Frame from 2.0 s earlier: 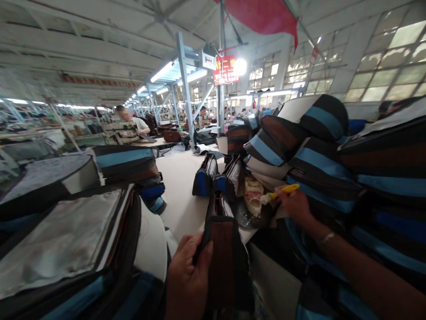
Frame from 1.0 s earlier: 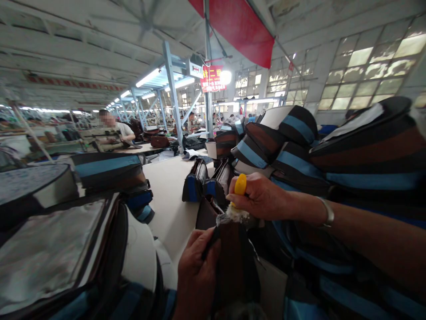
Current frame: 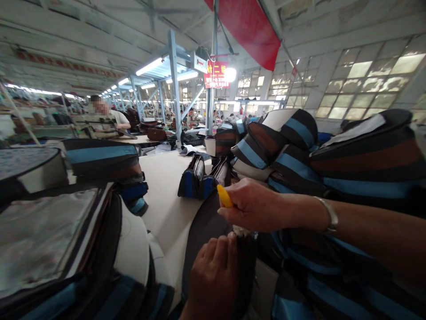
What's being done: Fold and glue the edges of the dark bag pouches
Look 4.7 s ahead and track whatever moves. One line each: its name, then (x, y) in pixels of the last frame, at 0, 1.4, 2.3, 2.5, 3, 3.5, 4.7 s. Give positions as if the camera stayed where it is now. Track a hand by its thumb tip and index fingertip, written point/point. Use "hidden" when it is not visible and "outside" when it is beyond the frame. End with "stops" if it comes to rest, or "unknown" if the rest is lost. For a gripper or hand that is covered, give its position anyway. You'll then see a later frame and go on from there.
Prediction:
yellow-handled glue brush: (228, 206) (250, 195) (266, 176) (310, 173) (272, 222) (255, 218) (247, 191)
dark pouch with brown stripe: (218, 249) (206, 249) (217, 243) (223, 242) (211, 244) (202, 246) (209, 239)
left hand: (231, 251)/(235, 238) (197, 219)/(198, 232) (205, 218)/(203, 229) (203, 192)/(205, 193) unknown
right hand: (225, 206)/(236, 208) (253, 187)/(252, 191) (256, 175)/(253, 178) (314, 165)/(310, 171) (276, 212)/(277, 220) (255, 208)/(256, 213) (236, 193)/(240, 200)

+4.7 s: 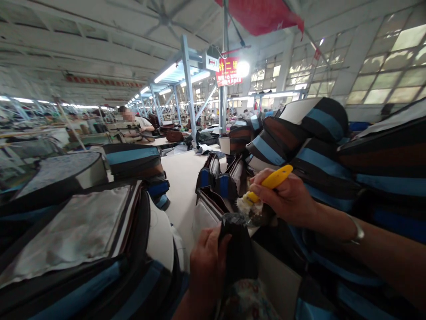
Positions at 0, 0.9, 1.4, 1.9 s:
yellow-handled glue brush: (263, 188) (255, 183) (250, 241) (249, 205)
dark pouch with brown stripe: (226, 233) (225, 231) (218, 241) (222, 254)
left hand: (226, 238)/(226, 228) (227, 237)/(231, 234) (212, 250)/(209, 233) (213, 239)/(218, 232)
right hand: (252, 189)/(255, 196) (245, 185)/(250, 192) (249, 214)/(248, 222) (241, 196)/(243, 204)

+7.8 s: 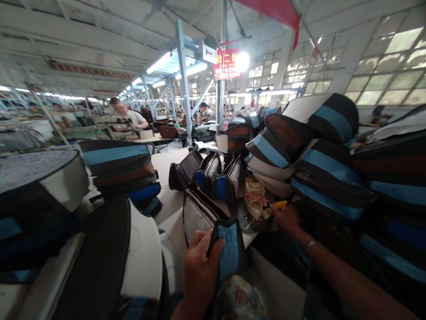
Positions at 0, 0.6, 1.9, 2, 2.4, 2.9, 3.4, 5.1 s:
yellow-handled glue brush: (276, 206) (250, 200) (229, 215) (231, 203) (275, 254) (250, 267) (246, 204) (253, 230)
dark pouch with light blue stripe: (214, 233) (218, 230) (221, 238) (221, 237) (224, 265) (224, 260) (227, 268) hidden
left hand: (221, 239)/(223, 236) (233, 233)/(234, 235) (240, 245)/(244, 245) (239, 247)/(243, 245) (207, 237)/(204, 233) (217, 249)/(202, 235) (207, 240)/(214, 231) unknown
right hand: (268, 197)/(270, 203) (244, 203)/(246, 206) (234, 217)/(240, 219) (237, 207)/(241, 210) (272, 218)/(272, 228) (253, 234)/(250, 246) (245, 199)/(244, 210) (259, 222)/(263, 232)

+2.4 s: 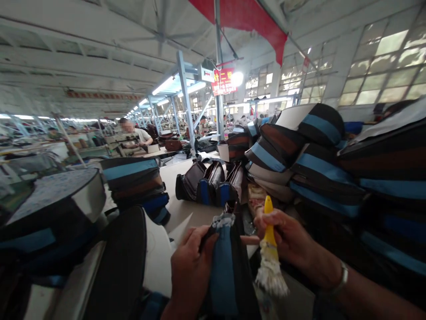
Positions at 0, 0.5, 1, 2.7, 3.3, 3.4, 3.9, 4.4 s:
yellow-handled glue brush: (270, 244) (248, 253) (241, 202) (255, 231) (247, 214) (232, 217) (260, 206) (263, 197)
dark pouch with light blue stripe: (228, 258) (228, 250) (231, 260) hidden (218, 253) (219, 252) (220, 258) (221, 251)
left hand: (213, 234)/(211, 231) (221, 243)/(209, 233) (213, 236)/(219, 229) unknown
right hand: (265, 215)/(266, 223) (249, 227)/(247, 237) (240, 198)/(240, 207) (261, 224)/(265, 232) (242, 207)/(245, 210) (229, 212)/(232, 216) (243, 212)/(245, 219) (250, 199)/(255, 208)

